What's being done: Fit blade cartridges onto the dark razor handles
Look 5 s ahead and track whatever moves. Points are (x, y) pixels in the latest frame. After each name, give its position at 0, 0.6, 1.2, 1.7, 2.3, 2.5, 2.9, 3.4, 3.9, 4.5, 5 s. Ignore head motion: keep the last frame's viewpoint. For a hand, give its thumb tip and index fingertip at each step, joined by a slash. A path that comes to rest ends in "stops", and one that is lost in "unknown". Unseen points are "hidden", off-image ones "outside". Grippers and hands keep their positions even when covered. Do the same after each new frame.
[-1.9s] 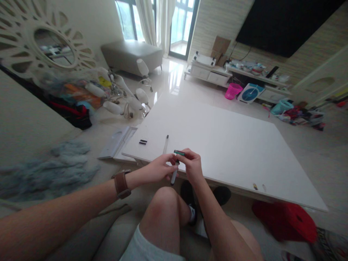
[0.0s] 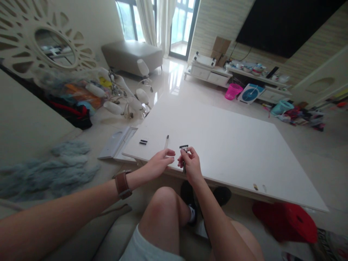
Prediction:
dark razor handle: (184, 163) (177, 162) (176, 161) (180, 165) (183, 167) (183, 168) (183, 168) (182, 169) (181, 169) hidden hidden
green and black blade cartridge: (184, 147) (175, 153) (174, 151) (174, 154) (178, 159) (177, 159) (178, 160) (178, 161) (177, 162) (176, 168) (171, 190)
left hand: (178, 158)/(178, 156) (176, 153)/(175, 152) (176, 151)/(170, 150) (176, 152)/(172, 151) (180, 158)/(174, 155) (179, 156)/(174, 156) (180, 157)/(174, 156) (180, 159)/(174, 157) (180, 161)/(173, 159) (174, 170)/(175, 171) (156, 200)/(161, 195)
right hand: (181, 149)/(185, 154) (171, 159)/(172, 163) (173, 158)/(171, 161) (177, 158)/(172, 162) (179, 159)/(176, 167) (180, 159)/(175, 166) (179, 159)/(174, 166) (179, 160)/(174, 169) (178, 162)/(176, 171) (178, 164)/(180, 176) (170, 187)/(173, 192)

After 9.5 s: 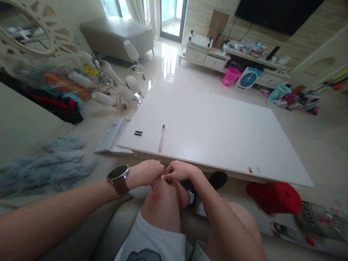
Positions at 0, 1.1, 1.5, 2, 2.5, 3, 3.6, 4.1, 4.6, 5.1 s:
right hand: (164, 179)/(170, 183) (169, 176)/(174, 177) (171, 179)/(173, 179) stops

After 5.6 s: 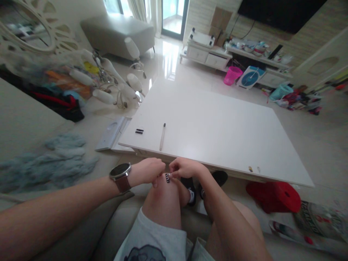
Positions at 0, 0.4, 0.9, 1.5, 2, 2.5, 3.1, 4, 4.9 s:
dark razor handle: hidden hidden (183, 153) (167, 145) (165, 145) (166, 145) (170, 148) (170, 148) (169, 146)
green and black blade cartridge: (167, 178) (168, 177) (175, 137) (171, 127) (178, 131) (174, 134) (176, 139) stops
left hand: (155, 184)/(158, 178) (156, 184)/(159, 178) (155, 185)/(158, 178) (170, 137)/(173, 132) (176, 135)/(174, 136) (177, 138)/(175, 147) (177, 144)/(179, 149) (176, 145)/(177, 152) (176, 144)/(172, 153)
right hand: (172, 178)/(175, 177) (172, 177)/(176, 176) (175, 141)/(177, 139) (169, 130)/(169, 128) (177, 136)/(182, 128) (175, 137)/(174, 134) (175, 142)/(175, 139) (176, 143)/(174, 143) (176, 144)/(174, 140)

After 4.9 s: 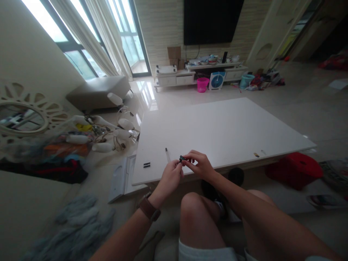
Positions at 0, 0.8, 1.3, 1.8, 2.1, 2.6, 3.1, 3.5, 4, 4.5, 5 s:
dark razor handle: (179, 166) (178, 168) (173, 167) (188, 155) (181, 164) (175, 160) (174, 158) (173, 155) stops
green and black blade cartridge: (182, 158) (186, 149) (181, 160) hidden hidden hidden hidden hidden (182, 158) stops
white toothbrush with dark bristles: (168, 156) (168, 156) (168, 156) (168, 156) (168, 156) (168, 156) (162, 161) (161, 147) (192, 147) (191, 152) (189, 156)
left hand: (183, 162)/(184, 172) (183, 162)/(184, 164) (183, 158)/(181, 161) (192, 182)/(191, 184) (187, 205)/(190, 206) (187, 207)/(190, 206) (188, 212)/(189, 213) (199, 201)/(199, 201) (180, 154)/(180, 153) (181, 159)/(178, 153) (182, 159)/(181, 155)
right hand: (184, 162)/(180, 160) (187, 152)/(186, 152) (181, 163)/(180, 158) (192, 142)/(190, 140) (181, 154)/(181, 155) (175, 152)/(174, 151) (166, 163)/(167, 161) (166, 149)/(167, 150) (194, 145)/(192, 153) (192, 151)/(192, 158) (190, 153)/(197, 160)

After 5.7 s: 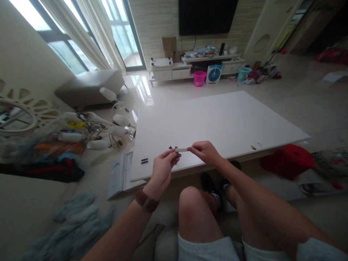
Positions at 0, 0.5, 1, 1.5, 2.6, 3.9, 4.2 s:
white toothbrush with dark bristles: (187, 149) (187, 149) (188, 149) (189, 156) (189, 153) (189, 156) (189, 152)

